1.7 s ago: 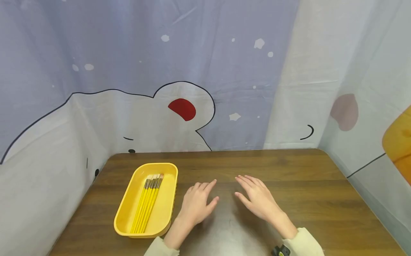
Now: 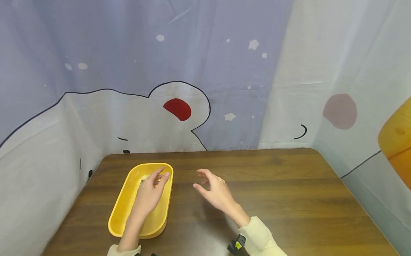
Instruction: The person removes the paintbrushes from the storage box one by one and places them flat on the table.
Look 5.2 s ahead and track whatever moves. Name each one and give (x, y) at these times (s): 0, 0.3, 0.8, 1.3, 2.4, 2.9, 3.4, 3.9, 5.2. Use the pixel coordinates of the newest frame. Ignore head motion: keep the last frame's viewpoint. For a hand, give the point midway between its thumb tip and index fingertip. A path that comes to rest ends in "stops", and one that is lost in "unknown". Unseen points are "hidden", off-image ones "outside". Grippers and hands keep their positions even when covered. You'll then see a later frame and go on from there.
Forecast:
yellow plastic storage box: (141, 201) (141, 201) (141, 201) (141, 201) (141, 200) (145, 201) (156, 198) (167, 195) (176, 194)
left hand: (166, 168) (155, 168) (136, 171) (124, 175) (122, 186) (124, 189) (135, 187) (146, 184) (153, 183)
right hand: (193, 177) (187, 176) (179, 179) (176, 182) (167, 189) (170, 191) (181, 189) (191, 187) (199, 186)

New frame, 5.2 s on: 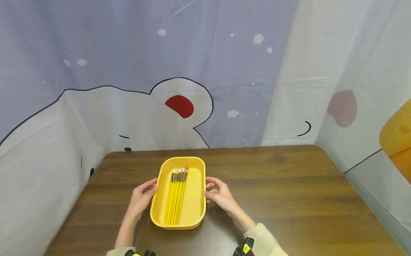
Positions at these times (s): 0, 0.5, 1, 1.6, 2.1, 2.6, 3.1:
right hand: (202, 185) (202, 184) (205, 177) (197, 176) (187, 176) (183, 171) (182, 170)

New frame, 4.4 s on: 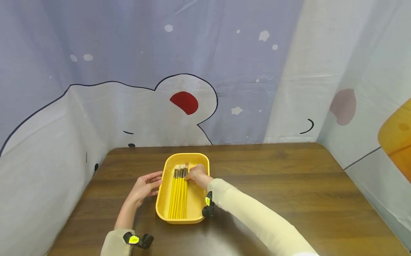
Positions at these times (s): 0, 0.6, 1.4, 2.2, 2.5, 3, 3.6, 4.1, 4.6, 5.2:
yellow paintbrush: (186, 191) (185, 191) (186, 191) (186, 190) (186, 190) (187, 189) (188, 187) (191, 186) (194, 185) (198, 184)
right hand: (186, 173) (182, 178) (184, 175) (183, 174) (183, 173) (184, 172) (185, 169) (189, 168) (191, 167) (194, 166)

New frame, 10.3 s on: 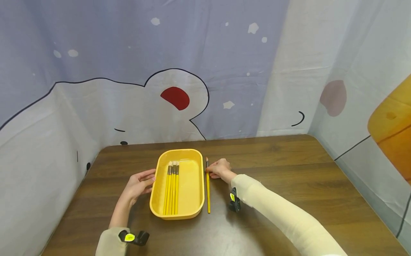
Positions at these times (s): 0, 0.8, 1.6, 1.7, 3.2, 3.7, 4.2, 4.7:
right hand: (205, 169) (206, 166) (204, 161) (204, 160) (187, 156) (182, 159) (176, 164) (173, 166)

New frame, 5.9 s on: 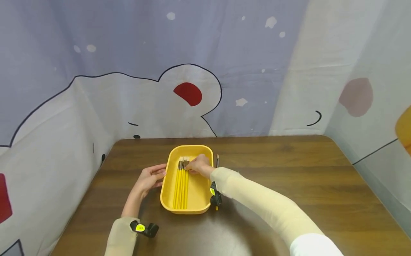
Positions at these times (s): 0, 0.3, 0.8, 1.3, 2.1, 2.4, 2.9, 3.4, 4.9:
yellow paintbrush: (187, 183) (187, 183) (188, 183) (188, 182) (192, 183) (191, 182) (190, 181) (190, 180) (194, 178)

